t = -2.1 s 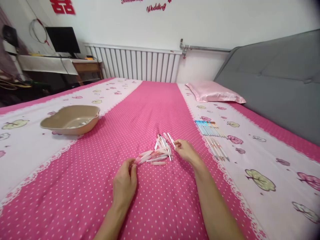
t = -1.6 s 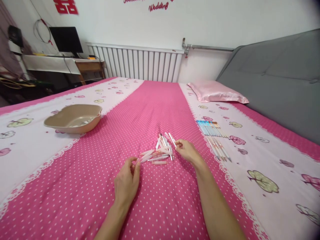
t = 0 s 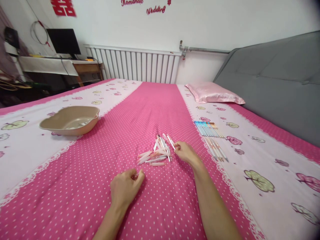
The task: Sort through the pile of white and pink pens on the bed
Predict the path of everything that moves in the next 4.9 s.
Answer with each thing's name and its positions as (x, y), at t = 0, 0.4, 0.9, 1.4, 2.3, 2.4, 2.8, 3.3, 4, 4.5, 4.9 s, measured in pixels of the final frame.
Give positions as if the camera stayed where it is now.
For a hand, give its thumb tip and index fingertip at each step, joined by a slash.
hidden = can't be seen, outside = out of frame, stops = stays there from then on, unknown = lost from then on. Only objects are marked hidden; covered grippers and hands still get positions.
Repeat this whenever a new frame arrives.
white pen refill: (170, 141) (171, 141) (171, 142) (171, 142) (171, 142) (171, 142) (171, 142) (170, 142) (170, 147) stops
left hand: (140, 171)/(133, 184) (140, 171)/(133, 184) (141, 171)/(134, 184) (141, 171)/(134, 184) (141, 171)/(133, 184) (141, 171)/(133, 184) (141, 171)/(133, 185) (141, 168)/(134, 179) (145, 165)/(138, 157) (149, 162)/(144, 152) (143, 169)/(140, 157)

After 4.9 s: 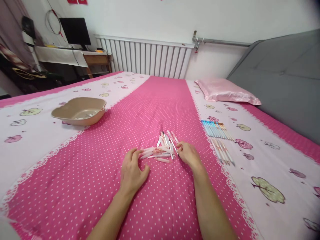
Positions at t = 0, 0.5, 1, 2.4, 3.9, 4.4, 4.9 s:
white pen refill: (174, 147) hidden hidden hidden (174, 145) (176, 136) (167, 134)
translucent pink pen grip section: hidden hidden hidden (145, 156) (145, 156) (145, 156) (149, 162)
left hand: (145, 164)/(142, 152) (137, 166)/(135, 154) (137, 165)/(136, 154) (140, 163)/(140, 156) (143, 163)/(144, 156) (144, 164)/(144, 156) (149, 168)/(149, 160)
right hand: (180, 150)/(177, 147) (168, 157)/(162, 153) (167, 157)/(163, 155) (162, 163)/(161, 161) (178, 151)/(176, 149) (179, 145)/(178, 133) (161, 144)/(177, 119)

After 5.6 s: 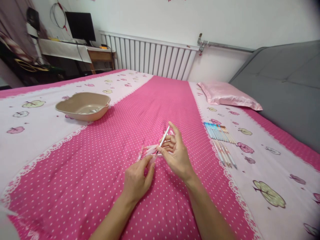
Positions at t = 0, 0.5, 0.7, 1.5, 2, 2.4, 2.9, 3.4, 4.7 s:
white pen refill: (164, 137) (161, 139) (160, 140) (152, 148) (152, 148) (152, 148) (148, 147) (140, 145) (140, 145)
translucent pink pen grip section: (154, 158) (152, 157) (152, 156) (149, 156) (149, 155) (150, 156) (145, 155) (140, 153) (140, 152)
translucent pale pink pen piece: hidden hidden hidden (169, 151) (169, 150) (172, 144) (178, 143) (180, 148) (180, 148)
left hand: (153, 165)/(154, 156) (152, 165)/(152, 157) (152, 164)/(153, 155) (149, 161)/(150, 153) (149, 161)/(150, 153) (149, 161)/(149, 154) (146, 160)/(145, 154) (141, 157)/(138, 151) (141, 155)/(140, 151)
right hand: (159, 147)/(169, 123) (158, 148)/(164, 126) (157, 150)/(162, 127) (177, 151)/(173, 146) (172, 153)/(170, 151) (173, 146)/(168, 144) (182, 147)/(181, 144) (160, 150)/(154, 141) (149, 159)/(142, 156)

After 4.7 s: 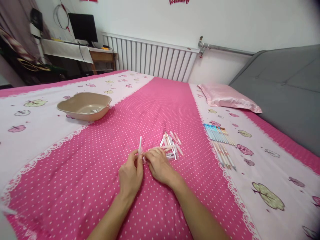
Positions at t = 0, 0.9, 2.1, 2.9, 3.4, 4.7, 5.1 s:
white pen refill: (140, 145) (138, 144) (157, 152) (157, 152) (157, 152) hidden hidden
translucent pink pen grip section: (139, 153) (138, 151) (152, 159) stops
pink patterned pen barrel: hidden hidden (175, 136) (171, 138) (167, 140) (163, 143) (163, 143)
left hand: (141, 156)/(140, 151) (140, 155)/(138, 150) (150, 162)/(150, 155) stops
right hand: (149, 160)/(141, 156) (147, 161)/(144, 164) (178, 133)/(176, 132) (173, 135)/(171, 133) (168, 138)/(166, 135) (159, 150)/(158, 139) (158, 150)/(157, 141)

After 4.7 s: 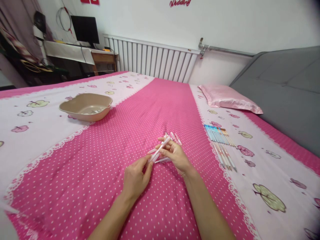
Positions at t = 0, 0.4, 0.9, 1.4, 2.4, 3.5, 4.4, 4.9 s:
right hand: (160, 150)/(159, 140) (159, 150)/(158, 142) (157, 149)/(161, 149) (157, 149)/(158, 143) (157, 152)/(160, 150) (158, 151)/(158, 137) (157, 152)/(155, 139) (158, 152)/(157, 136)

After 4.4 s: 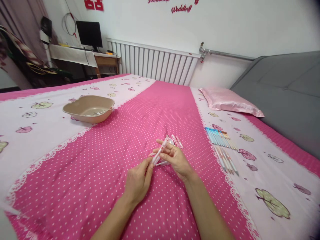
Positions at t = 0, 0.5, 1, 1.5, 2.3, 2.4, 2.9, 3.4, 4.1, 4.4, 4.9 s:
translucent pink pen grip section: (154, 160) (154, 160) (154, 162) (156, 161) (141, 154) (138, 153) (147, 156) hidden hidden hidden hidden
pink patterned pen barrel: (163, 145) (163, 144) (163, 146) (162, 145) (132, 139) (129, 137) (141, 142) (237, 154) (241, 159) (239, 158) (237, 159)
left hand: (152, 165)/(155, 159) (152, 165)/(155, 161) (154, 166)/(153, 165) (155, 163)/(163, 169) (146, 156)/(145, 155) (145, 155)/(142, 154) (152, 159)/(147, 157) (155, 176)/(148, 162) (151, 182)/(141, 164) stops
right hand: (159, 154)/(157, 141) (160, 154)/(159, 138) (156, 156)/(156, 144) (159, 154)/(157, 141) (148, 156)/(150, 145) (146, 158)/(149, 147) (147, 162)/(149, 159) (236, 158)/(229, 158) (239, 166)/(241, 165) (237, 164)/(239, 164) (239, 167)/(240, 166)

